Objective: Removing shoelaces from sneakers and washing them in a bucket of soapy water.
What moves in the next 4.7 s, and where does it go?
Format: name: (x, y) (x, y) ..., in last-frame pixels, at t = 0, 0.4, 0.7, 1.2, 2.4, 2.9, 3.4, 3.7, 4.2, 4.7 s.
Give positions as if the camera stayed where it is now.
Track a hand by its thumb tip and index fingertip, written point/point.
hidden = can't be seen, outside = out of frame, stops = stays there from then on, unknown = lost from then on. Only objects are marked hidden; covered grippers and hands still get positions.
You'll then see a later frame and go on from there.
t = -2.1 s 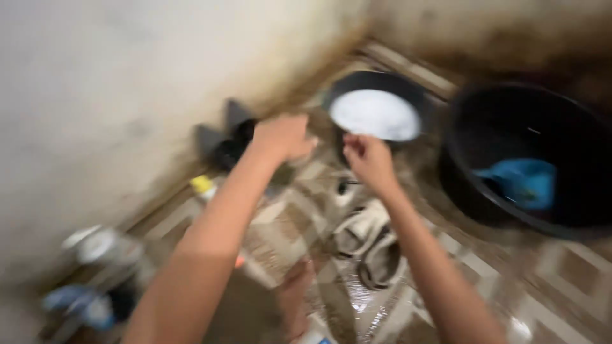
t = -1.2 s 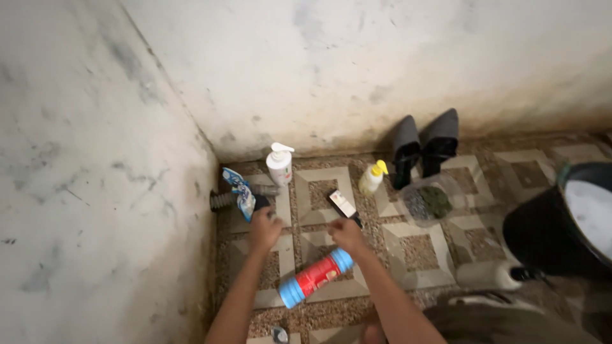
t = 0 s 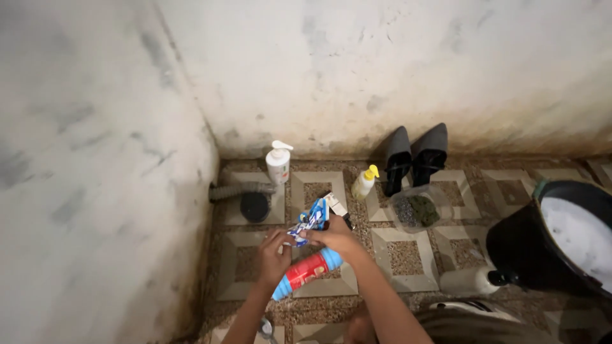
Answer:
blue and white detergent packet: (310, 223) (297, 242) (307, 254) (308, 232) (307, 249) (306, 251) (308, 258) (306, 252) (306, 259) (306, 263)
left hand: (287, 243)/(291, 241) (272, 272)/(276, 269) (302, 284)/(290, 250) (298, 259)/(292, 229) (296, 260)/(287, 237) (297, 260)/(292, 235) (308, 272)/(304, 231) (303, 260)/(303, 237) (309, 262)/(308, 248) (309, 265)/(308, 249)
right hand: (304, 233)/(305, 222) (292, 259)/(293, 241) (305, 255)/(303, 240) (298, 250)/(307, 231) (306, 261)/(300, 241) (305, 259)/(304, 249) (308, 272)/(305, 251) (310, 259)/(307, 239) (317, 253)/(311, 246) (318, 254)/(314, 248)

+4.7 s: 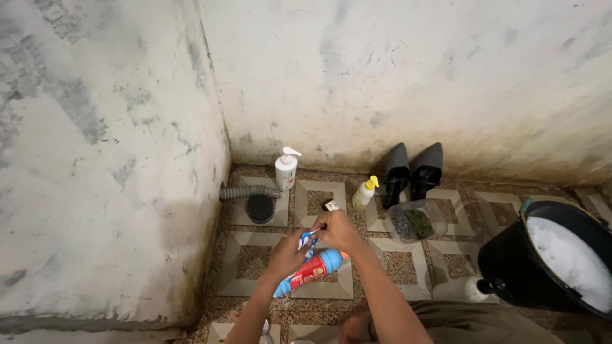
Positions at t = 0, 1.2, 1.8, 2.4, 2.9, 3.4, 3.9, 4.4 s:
left hand: (309, 243)/(309, 230) (480, 169)/(478, 139) outside outside outside outside outside outside
right hand: (318, 234)/(314, 229) (494, 167)/(495, 166) outside outside outside outside outside outside

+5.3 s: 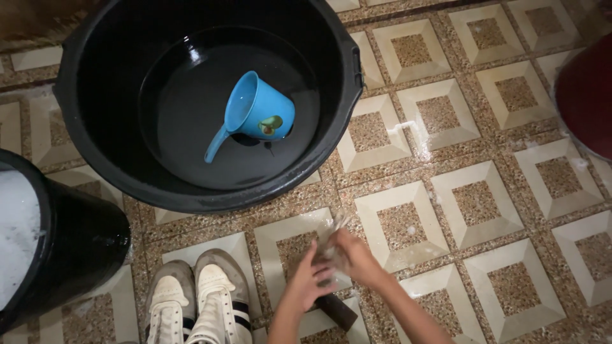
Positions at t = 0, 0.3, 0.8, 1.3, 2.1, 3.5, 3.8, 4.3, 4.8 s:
bunch of white shoelaces: (327, 247) (320, 244) (310, 250) (320, 258) hidden (329, 250) (336, 239) (350, 243) (320, 241)
left hand: (315, 245)/(321, 250) (318, 245)/(314, 234) (309, 264)/(304, 241) (314, 268)/(311, 239) (332, 230)/(345, 228) (319, 233)/(325, 223) (323, 234)/(340, 230) (352, 251)/(348, 221) (302, 258)/(331, 241)
right hand: (337, 251)/(329, 249) (341, 254)/(332, 248) (320, 257)/(311, 239) (329, 260)/(327, 241) (346, 250)/(346, 224) (336, 234)/(331, 234) (345, 233)/(333, 239) (351, 225)/(345, 234) (316, 265)/(308, 263)

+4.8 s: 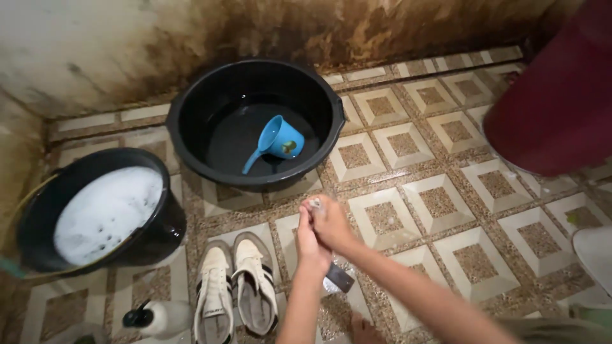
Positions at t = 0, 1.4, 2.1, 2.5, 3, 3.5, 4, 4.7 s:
bunch of white shoelaces: (315, 205) hidden (289, 269) (273, 275) (264, 278) (295, 259) (307, 256) (298, 233)
left hand: (301, 208)/(322, 201) (279, 261)/(295, 255) (288, 264)/(295, 254) (250, 264)/(279, 262) (244, 271)/(254, 263) (303, 259)/(305, 255) (307, 250)/(303, 258) (296, 249)/(296, 243)
right hand: (310, 208)/(305, 209) (298, 245)/(288, 267) (297, 252)/(289, 271) (274, 279)/(264, 273) (273, 280)/(282, 262) (296, 232)/(290, 227) (318, 227)/(313, 249) (304, 223)/(303, 216)

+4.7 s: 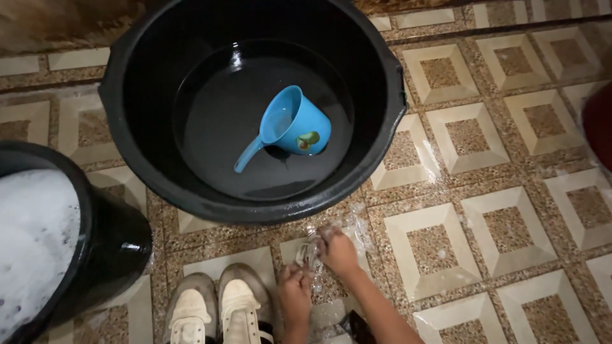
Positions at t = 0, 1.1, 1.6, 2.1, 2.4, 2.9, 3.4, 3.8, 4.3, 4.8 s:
bunch of white shoelaces: (309, 254) (319, 260) (309, 274) (309, 293) (331, 288) (331, 277) (327, 292) (346, 264) (352, 264) (339, 263)
black scrub brush: (357, 328) (357, 328) (357, 328) (357, 328) (357, 328) (393, 335) (340, 260) (324, 300) (341, 280) (380, 224)
left hand: (305, 274)/(305, 267) (302, 279)/(304, 273) (303, 279)/(305, 273) (315, 293)/(309, 287) (316, 303)/(306, 291) (315, 310)/(313, 305) (312, 320)/(311, 320) (318, 326)/(315, 322) (320, 316)/(308, 310) (311, 313)/(306, 314)
right hand: (318, 242)/(316, 233) (325, 240)/(338, 245) (313, 266)/(316, 263) (312, 288)/(312, 284) (344, 250)/(352, 250) (372, 330)/(388, 312) (341, 248)/(343, 246) (349, 247)/(347, 243) (339, 281)/(343, 275) (360, 244)/(362, 239)

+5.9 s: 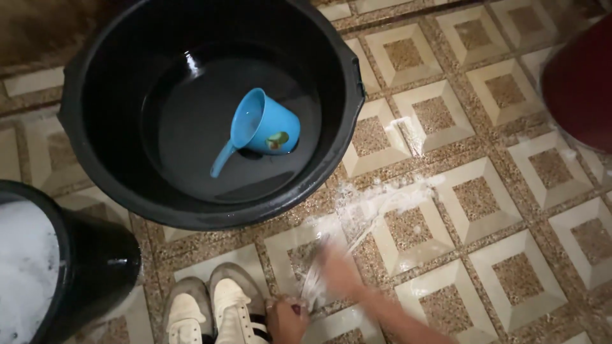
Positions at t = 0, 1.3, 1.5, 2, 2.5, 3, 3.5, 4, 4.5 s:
bunch of white shoelaces: (318, 268) (330, 248) (331, 246) (349, 227) (319, 243) (316, 272) (324, 255) (332, 238) (329, 243)
black scrub brush: (323, 251) (395, 196) (383, 241) (400, 274) (395, 262) (319, 246) (340, 216) (320, 257) (356, 196)
right hand: (329, 238)/(332, 237) (384, 197)/(391, 193) (381, 237)/(385, 232) (397, 268)/(400, 265) (391, 252)/(391, 251) (312, 252)/(317, 253) (333, 224)/(337, 222) (319, 252)/(319, 244) (343, 215)/(343, 221)

